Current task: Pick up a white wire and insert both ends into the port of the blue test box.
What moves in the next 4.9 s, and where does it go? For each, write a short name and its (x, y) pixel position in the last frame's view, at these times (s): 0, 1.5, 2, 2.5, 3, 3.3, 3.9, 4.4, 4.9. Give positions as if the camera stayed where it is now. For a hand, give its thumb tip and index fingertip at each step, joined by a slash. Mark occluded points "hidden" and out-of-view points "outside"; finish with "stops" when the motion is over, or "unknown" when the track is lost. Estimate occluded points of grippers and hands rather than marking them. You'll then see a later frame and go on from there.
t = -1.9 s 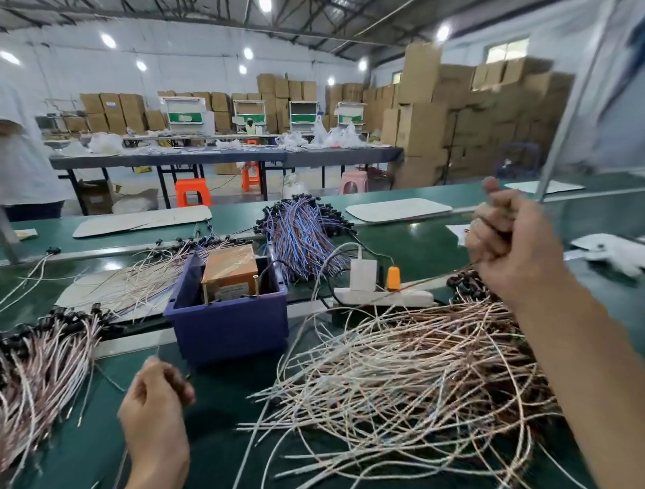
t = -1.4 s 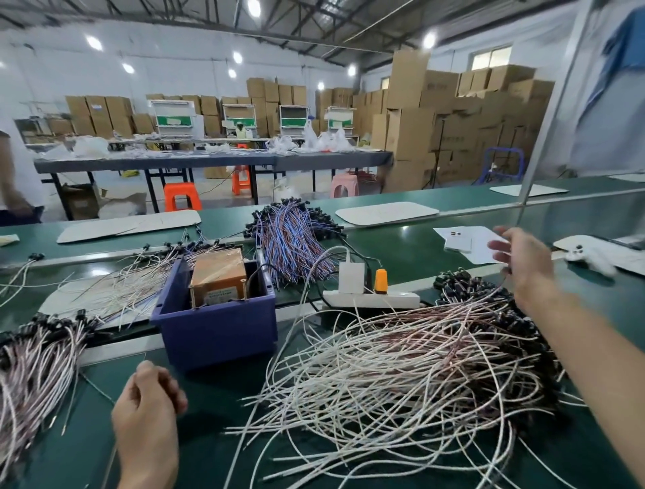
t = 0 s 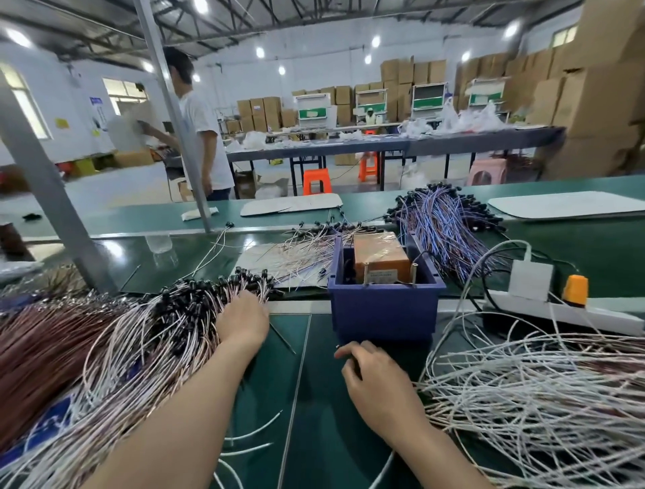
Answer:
white and brown wire with indicator lamp: hidden (385, 305) (404, 329) (413, 342) (418, 318) (420, 319) (414, 320) (414, 320) (406, 323)
left hand: (261, 300)/(247, 304) (338, 309)/(337, 296) (334, 296)/(351, 294) (337, 312)/(349, 350) (353, 324)/(354, 349) (356, 330)/(356, 350) (360, 336)/(360, 354) (356, 330)/(356, 352) (325, 323)/(340, 344)
right hand: (346, 357)/(333, 351) (406, 325)/(393, 325) (424, 343)/(414, 342) (420, 341)/(420, 339) (432, 314)/(428, 311) (436, 316)/(432, 315) (430, 314)/(425, 320) (427, 317)/(424, 317) (423, 321)/(418, 315)

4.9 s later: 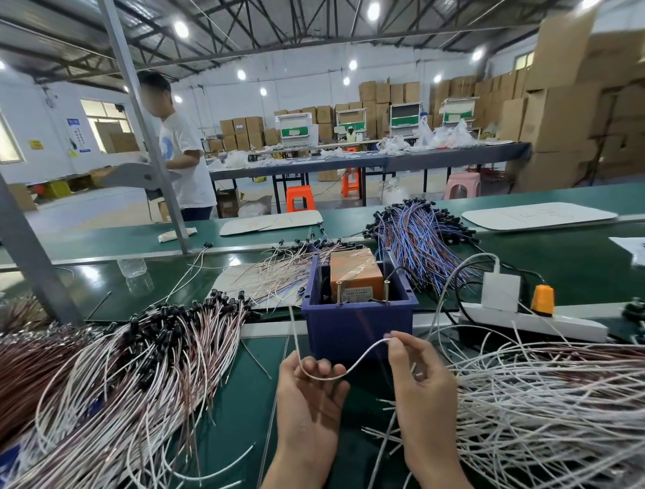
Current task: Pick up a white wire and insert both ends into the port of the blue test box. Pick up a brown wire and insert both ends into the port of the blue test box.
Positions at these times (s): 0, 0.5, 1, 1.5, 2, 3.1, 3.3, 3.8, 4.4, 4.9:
white and brown wire with indicator lamp: (380, 342) (452, 348) outside hidden hidden hidden hidden hidden hidden hidden
white and brown wire with indicator lamp: hidden hidden hidden hidden hidden (254, 265) (394, 380) (345, 386) (349, 360) (339, 357)
left hand: (299, 346)/(314, 368) (286, 350)/(303, 361) (307, 346)/(326, 360) (314, 348)/(332, 362) (287, 332)/(298, 353) (262, 292)/(265, 301) (378, 392)/(369, 397) (335, 370)/(340, 361) (285, 310)/(300, 301) (275, 324)/(293, 318)
right hand: (396, 339)/(391, 334) (555, 269)/(544, 262) outside outside (344, 375)/(326, 377) (378, 349)/(357, 342) (447, 322)/(406, 311) (342, 374)/(331, 357) (349, 374)/(334, 370) (356, 368)/(336, 364)

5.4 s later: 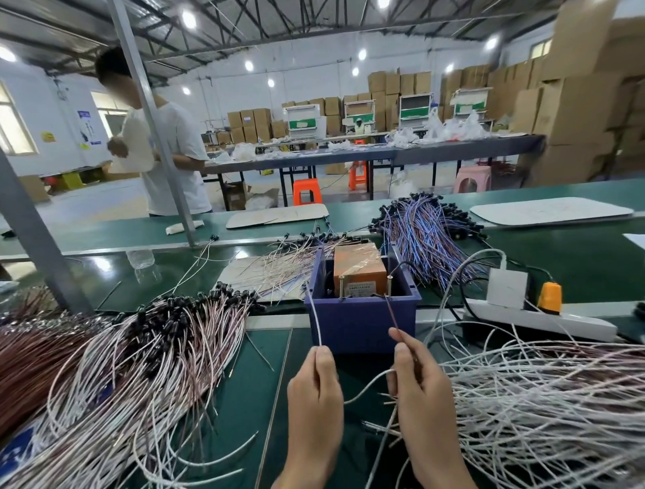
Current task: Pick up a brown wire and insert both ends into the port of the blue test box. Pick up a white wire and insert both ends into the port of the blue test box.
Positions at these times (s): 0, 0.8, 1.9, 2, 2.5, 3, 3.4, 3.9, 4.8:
white and brown wire with indicator lamp: (381, 375) (382, 392) (380, 403) (380, 403) (369, 365) (495, 338) hidden hidden hidden
left hand: (329, 348)/(341, 379) (339, 361)/(334, 407) (344, 361)/(340, 411) (344, 361)/(340, 411) (266, 345)/(288, 360) (270, 335)/(288, 348) (275, 335)/(295, 351) (293, 338)/(311, 360) (129, 334)/(126, 337)
right hand: (398, 345)/(385, 331) (400, 334)/(399, 319) (397, 335)/(395, 317) (396, 335)/(395, 317) (419, 337)/(402, 319) outside outside (427, 314)/(416, 289) (306, 382)/(319, 354)

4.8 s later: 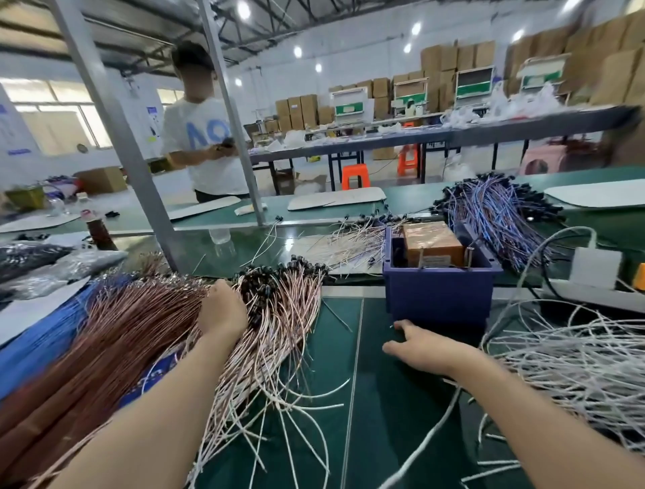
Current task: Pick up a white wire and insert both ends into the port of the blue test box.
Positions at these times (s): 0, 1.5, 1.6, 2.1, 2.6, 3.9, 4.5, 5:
white and brown wire with indicator lamp: hidden hidden hidden (352, 360) (444, 343) (465, 310) (460, 297) (456, 297)
left hand: (230, 292)/(227, 294) (269, 303)/(261, 305) (263, 299)/(255, 301) (439, 314)/(471, 273) (420, 299)/(419, 299) (395, 294)/(406, 298) (392, 284)/(402, 294) (394, 283)/(403, 293)
right hand: (383, 342)/(391, 322) (399, 323)/(389, 317) (398, 317)/(386, 312) (471, 253)/(441, 259) (433, 302)/(420, 292) (498, 290)/(490, 295) (488, 281)/(481, 280) (479, 277)/(474, 278)

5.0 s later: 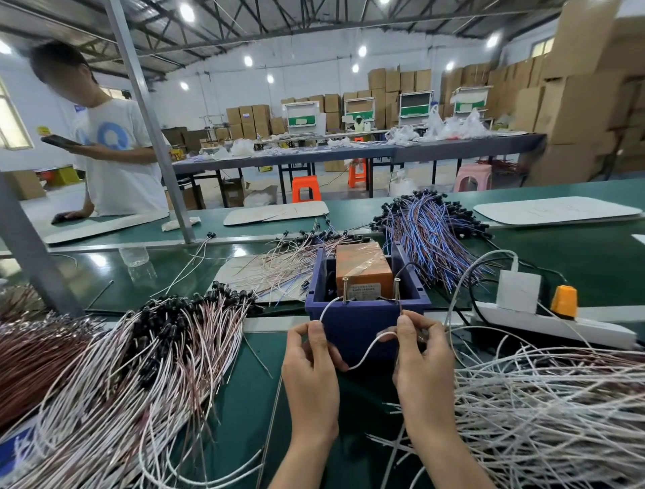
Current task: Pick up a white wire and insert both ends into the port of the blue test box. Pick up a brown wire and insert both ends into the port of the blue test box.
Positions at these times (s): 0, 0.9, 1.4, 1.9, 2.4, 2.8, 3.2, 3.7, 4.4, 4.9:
white and brown wire with indicator lamp: (382, 336) (380, 335) (382, 335) (398, 364) outside hidden hidden hidden hidden hidden
left hand: (314, 322)/(326, 333) (318, 323)/(329, 332) (314, 323)/(326, 332) (275, 330)/(292, 336) (284, 331)/(304, 332) (292, 333)/(314, 336) (218, 315)/(223, 317) (160, 324)/(153, 336) (184, 338)/(186, 329) (388, 361)/(396, 345)
right hand: (406, 312)/(401, 313) (404, 304)/(404, 306) (406, 308)/(399, 310) (488, 314)/(462, 313) outside (628, 269)/(609, 250) (337, 356)/(321, 351) (339, 364)/(323, 364) (335, 367)/(320, 363) (391, 303)/(344, 303)

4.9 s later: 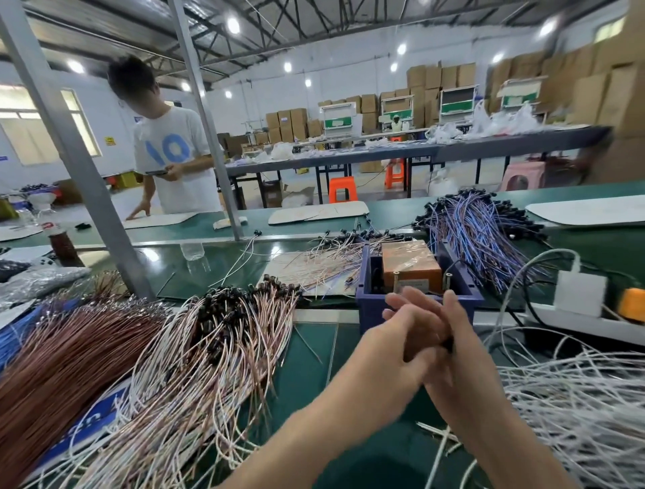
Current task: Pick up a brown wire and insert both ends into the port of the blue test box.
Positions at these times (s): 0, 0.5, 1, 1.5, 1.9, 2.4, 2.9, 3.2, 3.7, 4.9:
white and brown wire with indicator lamp: (443, 345) (408, 345) (409, 318) (416, 331) (418, 340) (437, 337) (431, 332) (430, 331) (430, 332) hidden
left hand: (442, 350)/(451, 335) (405, 334)/(414, 333) (364, 303)/(377, 295) (329, 306)/(353, 339) (345, 323)/(363, 351) (356, 324)/(374, 360) (366, 321)/(381, 355) (373, 321)/(387, 354) (371, 322)/(383, 352) (337, 323)/(347, 340)
right hand: (446, 295)/(398, 294) (399, 346)/(383, 337) (420, 339)/(403, 337) (434, 335)/(416, 335) (438, 340)/(420, 342) (471, 329)/(443, 329) (463, 315)/(440, 313) (457, 313)/(437, 310) (454, 314)/(437, 311) outside

